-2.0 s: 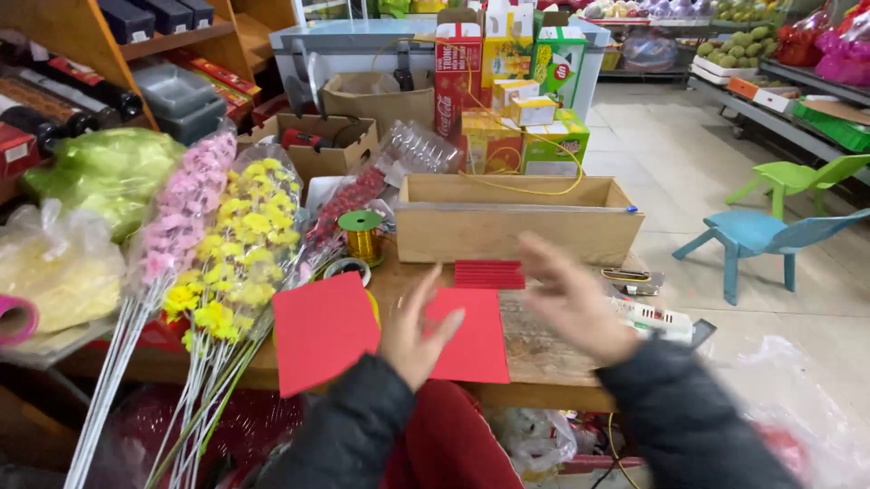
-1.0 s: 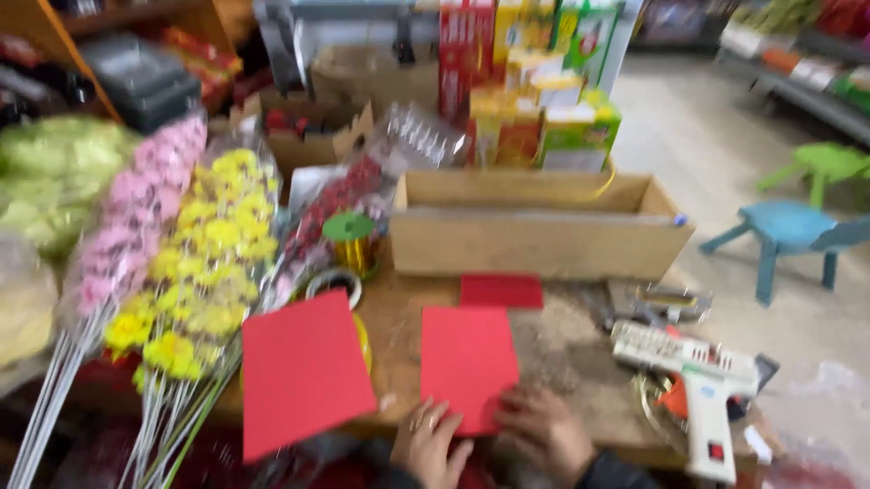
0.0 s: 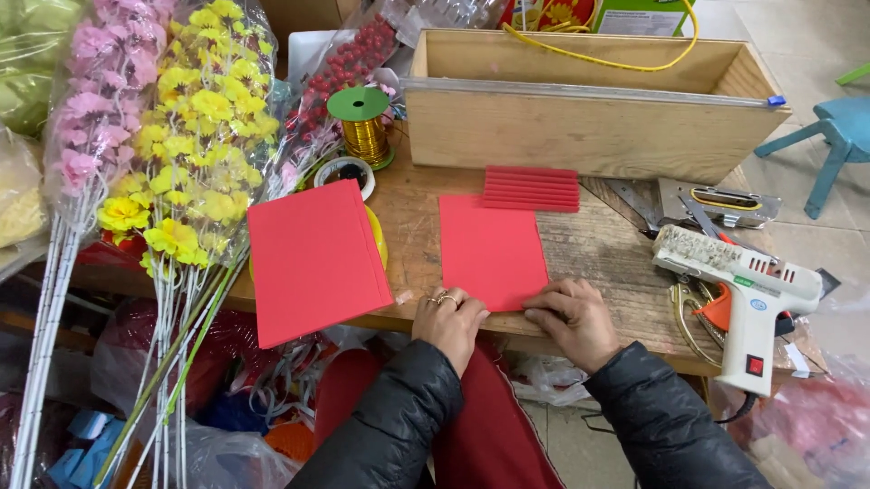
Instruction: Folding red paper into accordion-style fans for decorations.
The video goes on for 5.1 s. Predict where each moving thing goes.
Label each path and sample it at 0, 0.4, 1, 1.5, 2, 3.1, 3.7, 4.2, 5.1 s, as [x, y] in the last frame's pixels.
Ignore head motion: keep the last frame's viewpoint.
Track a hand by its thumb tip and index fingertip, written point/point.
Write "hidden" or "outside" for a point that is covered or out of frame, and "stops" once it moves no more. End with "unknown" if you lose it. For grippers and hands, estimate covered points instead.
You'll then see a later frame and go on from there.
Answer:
left hand: [489, 315]/[481, 313] [490, 311]/[482, 316] [487, 313]/[478, 315] [489, 313]/[476, 317] [491, 313]/[477, 316] [506, 327]/[496, 296] [513, 362]/[500, 299] [510, 359]/[498, 301] [501, 381]/[498, 303]
right hand: [528, 313]/[525, 305] [509, 299]/[513, 267] [533, 328]/[537, 294] [493, 251]/[511, 225] [518, 299]/[542, 264] [520, 296]/[522, 289] [512, 343]/[513, 303] [506, 352]/[510, 307] [507, 338]/[502, 300]

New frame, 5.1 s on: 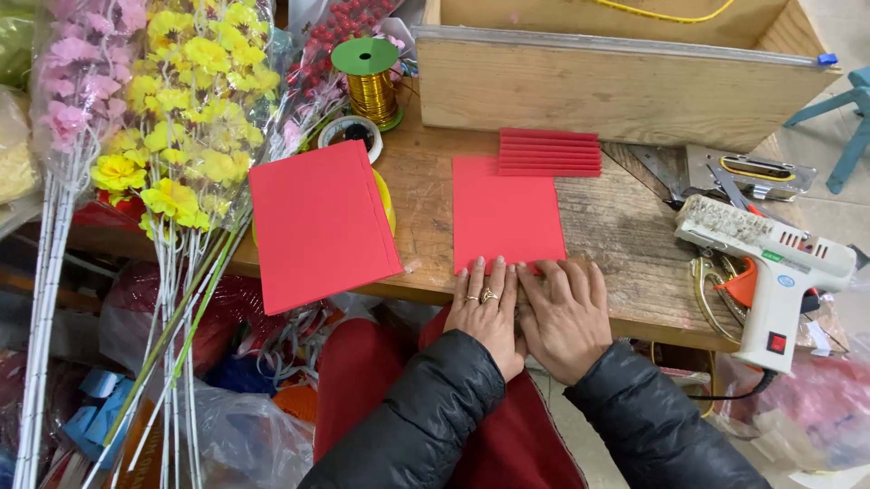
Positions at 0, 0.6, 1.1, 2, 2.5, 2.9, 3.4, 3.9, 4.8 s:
left hand: [514, 349]/[514, 270] [527, 345]/[519, 269] [527, 348]/[524, 271] [520, 330]/[511, 262] [517, 337]/[517, 268] [514, 339]/[520, 271] [510, 339]/[519, 272] [513, 340]/[521, 273] [510, 342]/[465, 270]
right hand: [522, 307]/[518, 268] [553, 310]/[562, 268] [562, 313]/[579, 273] [554, 268]/[550, 263] [555, 272]/[552, 268] [540, 290]/[537, 270] [547, 307]/[546, 278] [533, 301]/[538, 264] [544, 309]/[549, 271]

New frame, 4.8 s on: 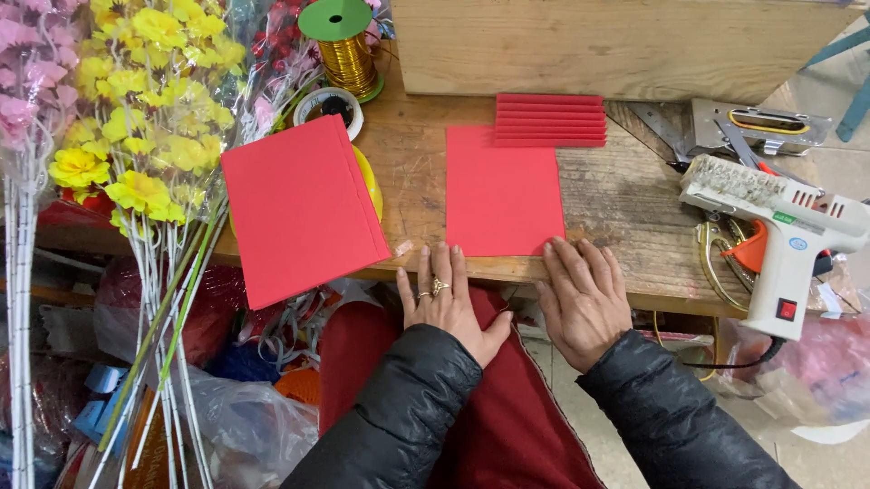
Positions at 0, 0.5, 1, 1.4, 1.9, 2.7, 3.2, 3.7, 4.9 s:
red paper sheet: [504, 192] [481, 193] [509, 213] [507, 228] [497, 266] [578, 199] [480, 243] [485, 223] [478, 190]
accordion-pleated red paper: [549, 121] [549, 121] [549, 121] [549, 121] [549, 121] [549, 121] [549, 121] [579, 128] [577, 129]
left hand: [506, 323]/[456, 250] [498, 319]/[437, 254] [492, 350]/[483, 311] [476, 330]/[446, 292] [496, 344]/[490, 333] [478, 343]/[482, 345] [475, 310]/[473, 275] [473, 287]/[470, 256] [477, 249]/[474, 243]
right hand: [541, 287]/[545, 247] [563, 294]/[575, 251] [536, 302]/[521, 303] [506, 300]/[499, 309] [507, 356]/[522, 372] [635, 294]/[620, 265] [516, 298]/[499, 272] [607, 154]/[589, 110] [523, 233]/[524, 228]

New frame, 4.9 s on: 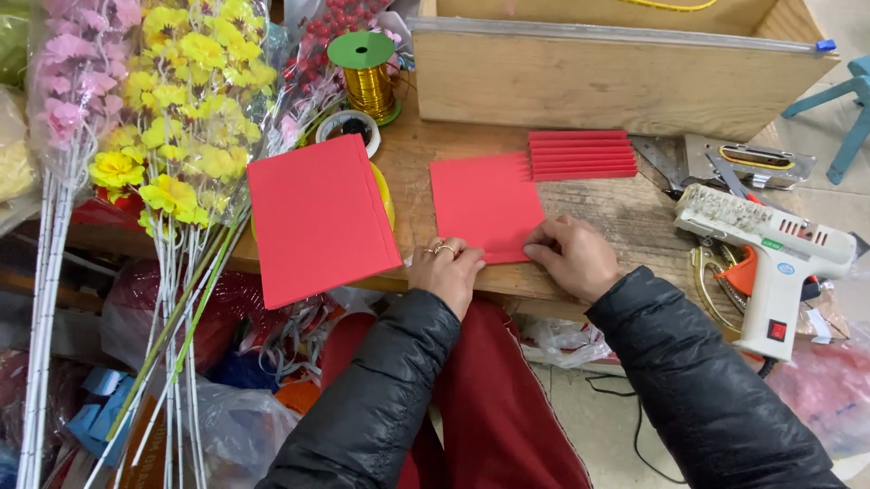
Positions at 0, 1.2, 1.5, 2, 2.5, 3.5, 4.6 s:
left hand: [483, 264]/[480, 258] [524, 329]/[484, 268] [524, 328]/[485, 267] [520, 330]/[485, 269] [512, 333]/[485, 270] [540, 340]/[529, 251] [502, 333]/[452, 281]
right hand: [528, 249]/[529, 244] [535, 280]/[524, 252] [568, 266]/[547, 252] [511, 289]/[498, 259] [509, 292]/[497, 262] [557, 284]/[545, 255] [569, 313]/[581, 274]

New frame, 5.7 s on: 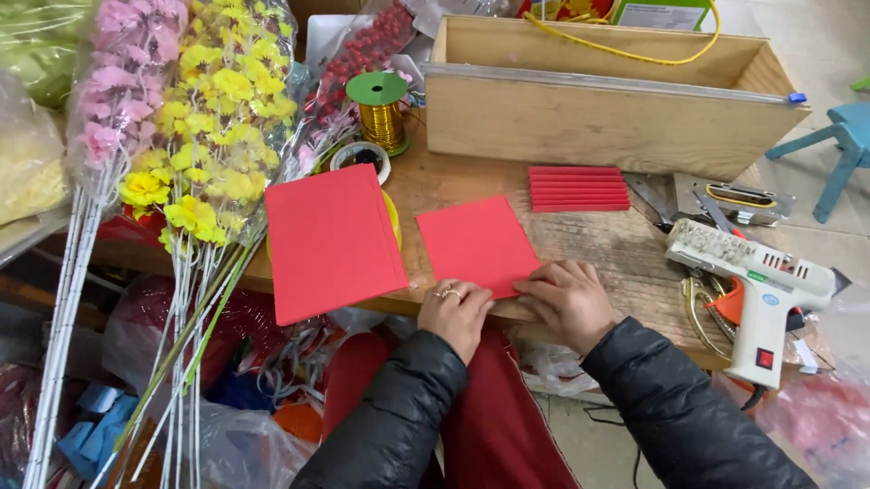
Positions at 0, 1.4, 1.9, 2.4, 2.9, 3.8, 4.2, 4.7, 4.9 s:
red paper sheet: [478, 249] [489, 241] [490, 241] [491, 242] [491, 242] [492, 243] [490, 246] [500, 284] [507, 283]
left hand: [494, 303]/[492, 293] [527, 338]/[495, 282] [524, 346]/[497, 282] [524, 344]/[498, 283] [516, 347]/[500, 283] [518, 360]/[502, 279] [496, 347]/[448, 283] [505, 362]/[496, 352] [518, 370]/[511, 357]
right hand: [523, 298]/[521, 288] [528, 307]/[520, 284] [526, 311]/[519, 283] [528, 310]/[520, 283] [512, 310]/[511, 280] [553, 309]/[548, 278] [550, 312]/[546, 280] [539, 342]/[527, 351] [547, 324]/[546, 318]

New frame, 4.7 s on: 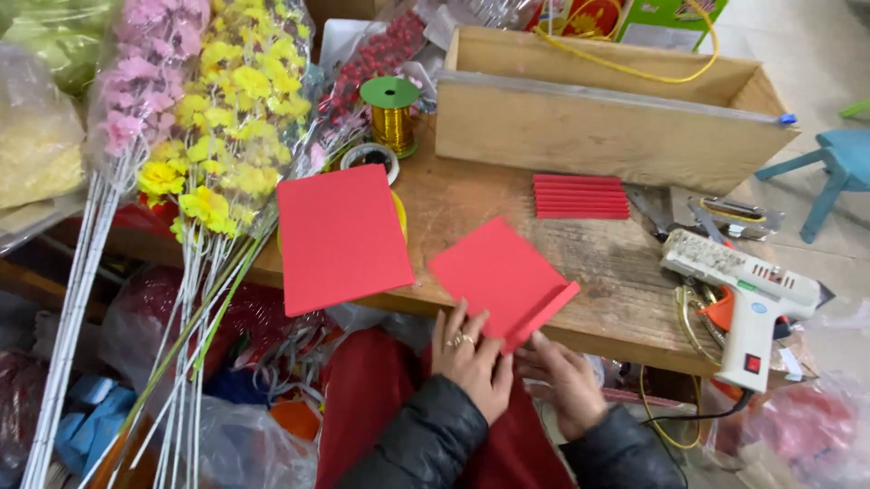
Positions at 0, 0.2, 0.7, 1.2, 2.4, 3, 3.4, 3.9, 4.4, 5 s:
red paper sheet: [502, 283] [509, 281] [506, 254] [491, 247] stops
left hand: [506, 356]/[497, 346] [519, 362]/[512, 349] [499, 308]/[496, 282] [486, 288]/[490, 282] [501, 305]/[484, 278] [516, 320]/[480, 276] [516, 321]/[481, 277] [511, 326]/[480, 277] [506, 332]/[481, 278] [503, 335]/[479, 279]
right hand: [537, 339]/[525, 348] [546, 322]/[545, 316] [532, 304]/[521, 290] [539, 283]/[539, 274] [531, 287]/[532, 278] [536, 300]/[538, 276] [558, 302]/[574, 252] [515, 311]/[520, 278] [503, 309]/[508, 275] [541, 303]/[538, 279]

